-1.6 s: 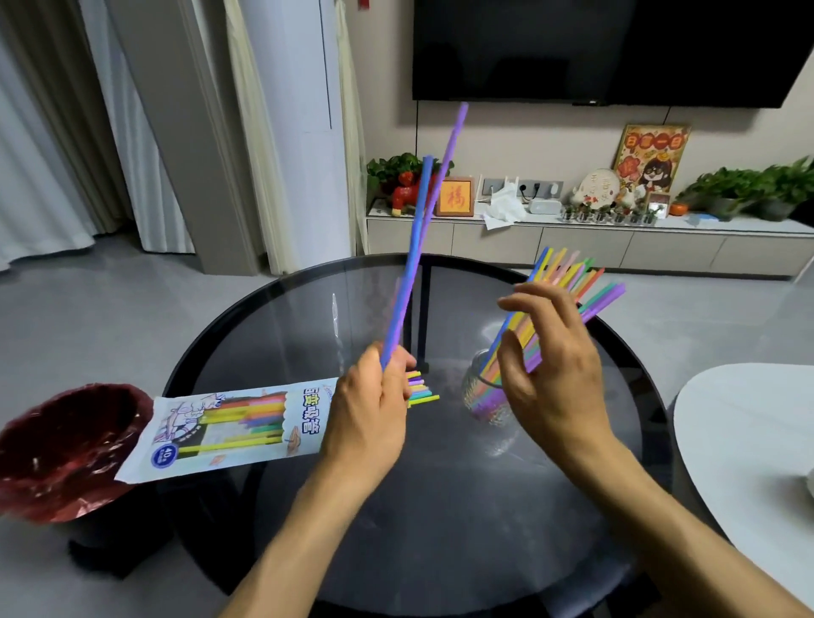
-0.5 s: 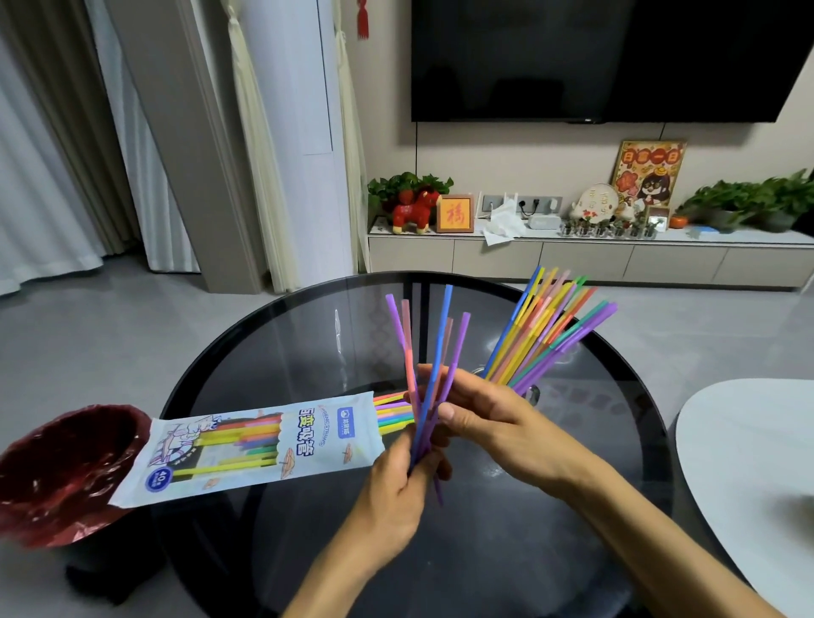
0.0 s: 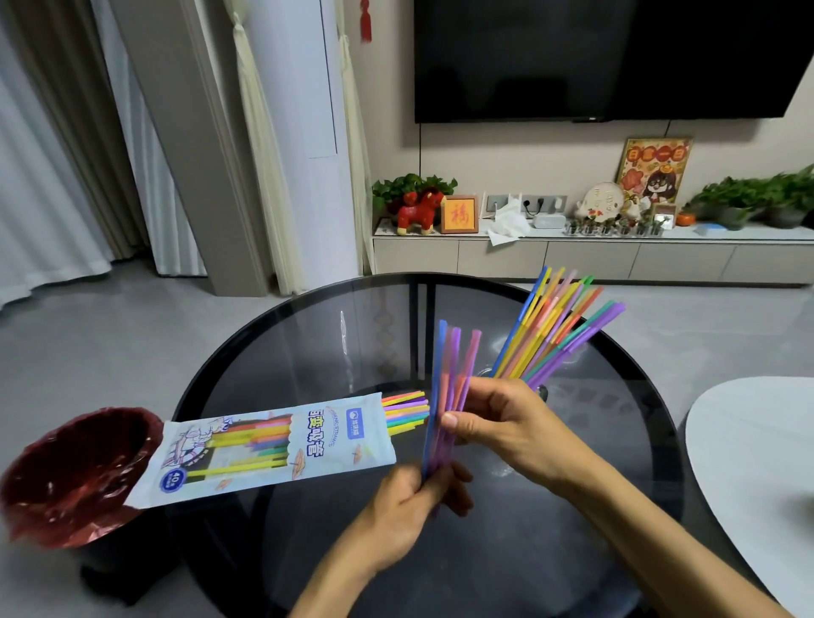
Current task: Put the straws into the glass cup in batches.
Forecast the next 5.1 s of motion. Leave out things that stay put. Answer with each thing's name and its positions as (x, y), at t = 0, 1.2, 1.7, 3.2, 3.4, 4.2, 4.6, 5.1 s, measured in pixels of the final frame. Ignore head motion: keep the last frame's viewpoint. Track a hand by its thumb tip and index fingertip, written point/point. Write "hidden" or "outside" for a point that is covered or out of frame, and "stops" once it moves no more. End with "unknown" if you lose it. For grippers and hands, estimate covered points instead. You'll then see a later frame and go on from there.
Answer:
bunch of purple, blue and pink straws: (446, 405) (552, 351) (553, 357) hidden hidden hidden hidden hidden
bunch of yellow, green and purple straws: hidden hidden (370, 453) (500, 382) (458, 443) (438, 423) (557, 336) (551, 357)
light blue plastic straw package: (267, 446) (268, 446) (294, 459) (291, 442) stops
left hand: (453, 461)/(472, 479) (393, 452)/(381, 415) (401, 487)/(404, 442) (397, 440)/(377, 385) (418, 448)/(444, 390) (447, 470)/(463, 487) (421, 441)/(435, 423) (422, 456)/(426, 436)
right hand: (444, 414)/(428, 405) (534, 343)/(533, 355) (452, 466)/(454, 457) (545, 415)/(557, 444) (479, 460)/(490, 491) (429, 440)/(423, 445) (548, 324)/(546, 331) (545, 345)/(538, 349)

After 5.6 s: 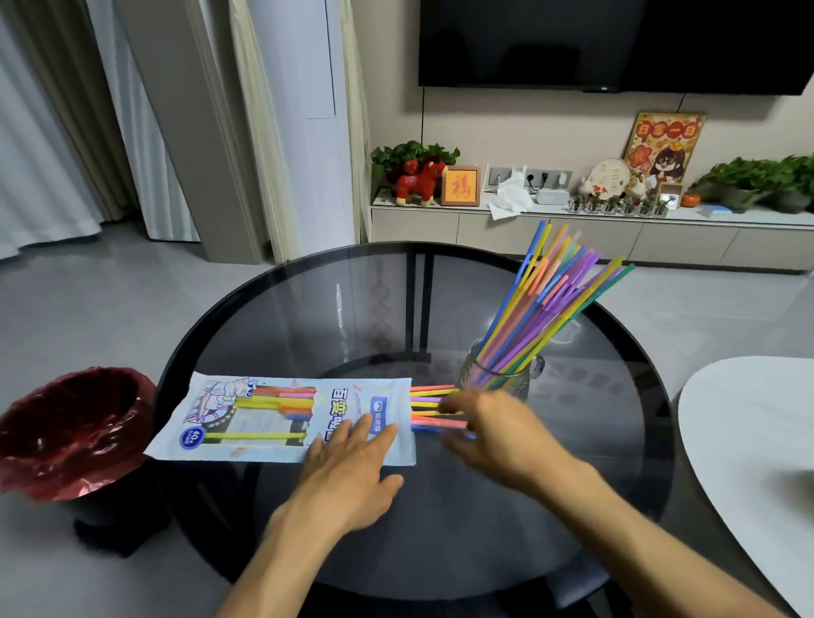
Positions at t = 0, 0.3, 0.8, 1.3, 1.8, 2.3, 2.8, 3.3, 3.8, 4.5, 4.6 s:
bunch of blue, orange and pink straws: hidden hidden (354, 423) (382, 415) (508, 369) (409, 353) (439, 389) (605, 282) (546, 324) (550, 327) hidden
light blue plastic straw package: (287, 418) (286, 425) (286, 423) (278, 412) (278, 399) (279, 397) (279, 397) (279, 397) (279, 397) (265, 420) (266, 421)
left hand: (398, 466)/(393, 411) (393, 479)/(391, 419) (398, 466)/(390, 410) (384, 463)/(375, 402) (385, 429)/(367, 369) (427, 397)/(449, 403) (444, 438)/(453, 466) (406, 415)/(415, 395) (407, 421)/(415, 407) (373, 466)/(365, 432) (372, 468)/(368, 429)
right hand: (447, 431)/(447, 418) (439, 460)/(441, 442) (437, 471)/(431, 452) (451, 431)/(454, 425) (522, 399)/(527, 420) (481, 344)/(455, 337) (430, 398)/(419, 389) (582, 280)/(583, 274) (542, 309)/(535, 322) (504, 433)/(489, 422) (486, 435)/(478, 427)

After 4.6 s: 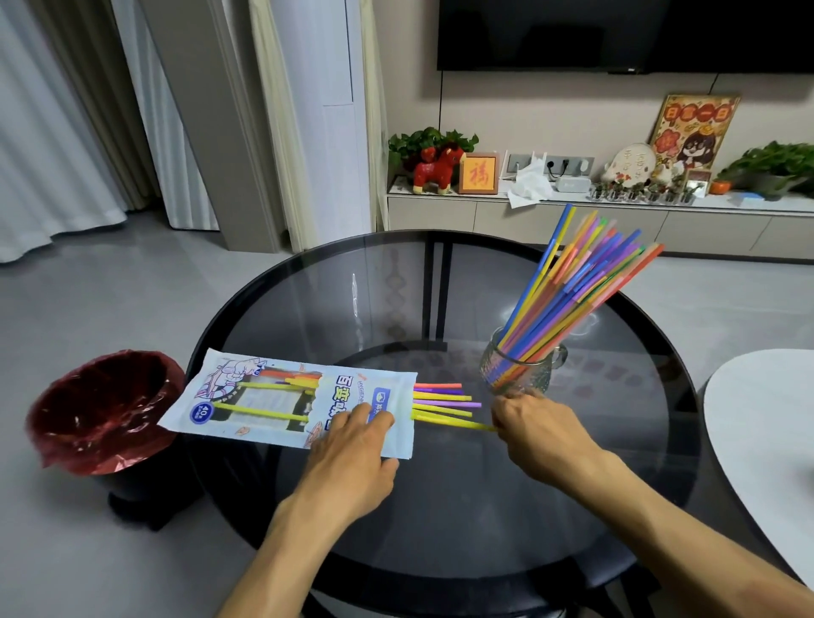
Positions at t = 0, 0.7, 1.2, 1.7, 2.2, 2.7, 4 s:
bunch of yellow straws with one purple straw: (387, 403) (380, 402) (392, 396) (532, 385) (469, 400) (444, 370) (566, 318)
light blue plastic straw package: (295, 403) (306, 403) (309, 396) (309, 373) stops
left hand: (395, 451)/(391, 414) (409, 455)/(403, 412) (406, 445)/(402, 398) (411, 435)/(386, 389) (429, 399)/(454, 376) (449, 425)/(467, 434) (435, 407)/(425, 366)
right hand: (508, 421)/(499, 414) (450, 450)/(451, 432) (476, 416)/(466, 403) (565, 394)/(565, 416) (471, 357)/(466, 430) (438, 378)/(425, 372) (542, 324)/(562, 353)

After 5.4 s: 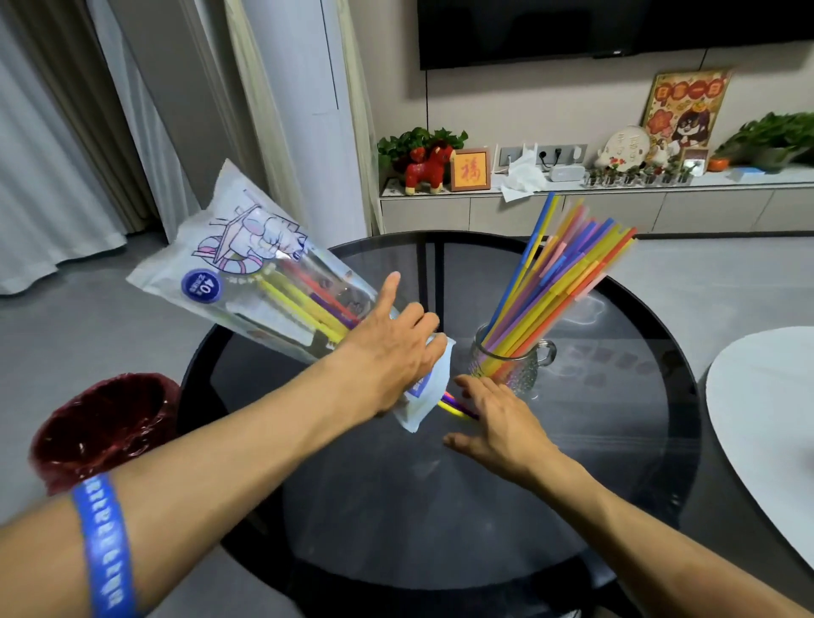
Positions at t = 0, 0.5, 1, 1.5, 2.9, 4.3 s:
bunch of yellow, orange and dark purple straws: (362, 342) (399, 401) (518, 405) (489, 354) (468, 376) (551, 307)
light blue plastic straw package: (295, 293) (306, 359) (300, 375) (330, 356) stops
left hand: (393, 368)/(442, 323) (391, 416)/(433, 343) (382, 420)/(366, 370) (375, 397)/(365, 344) (481, 426)/(495, 454) (560, 392)/(492, 307)
right hand: (442, 440)/(456, 379) (444, 431)/(460, 427) (530, 415)/(539, 415) (517, 374)/(517, 369) (451, 359)/(434, 357) (534, 306)/(536, 315)

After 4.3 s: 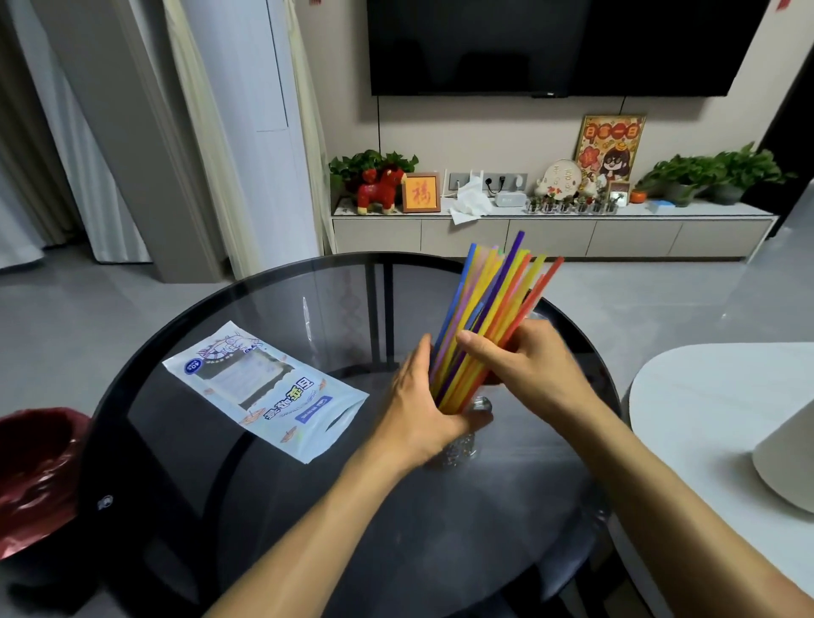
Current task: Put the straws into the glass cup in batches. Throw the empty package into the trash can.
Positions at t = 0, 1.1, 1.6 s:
bunch of yellow, orange and dark purple straws: (483, 334) (501, 348) (478, 350)
left hand: (494, 416)/(431, 332) (488, 436)/(453, 365) (415, 443)/(384, 358)
right hand: (467, 333)/(470, 342) (441, 360)/(468, 344) (455, 458)/(492, 470)

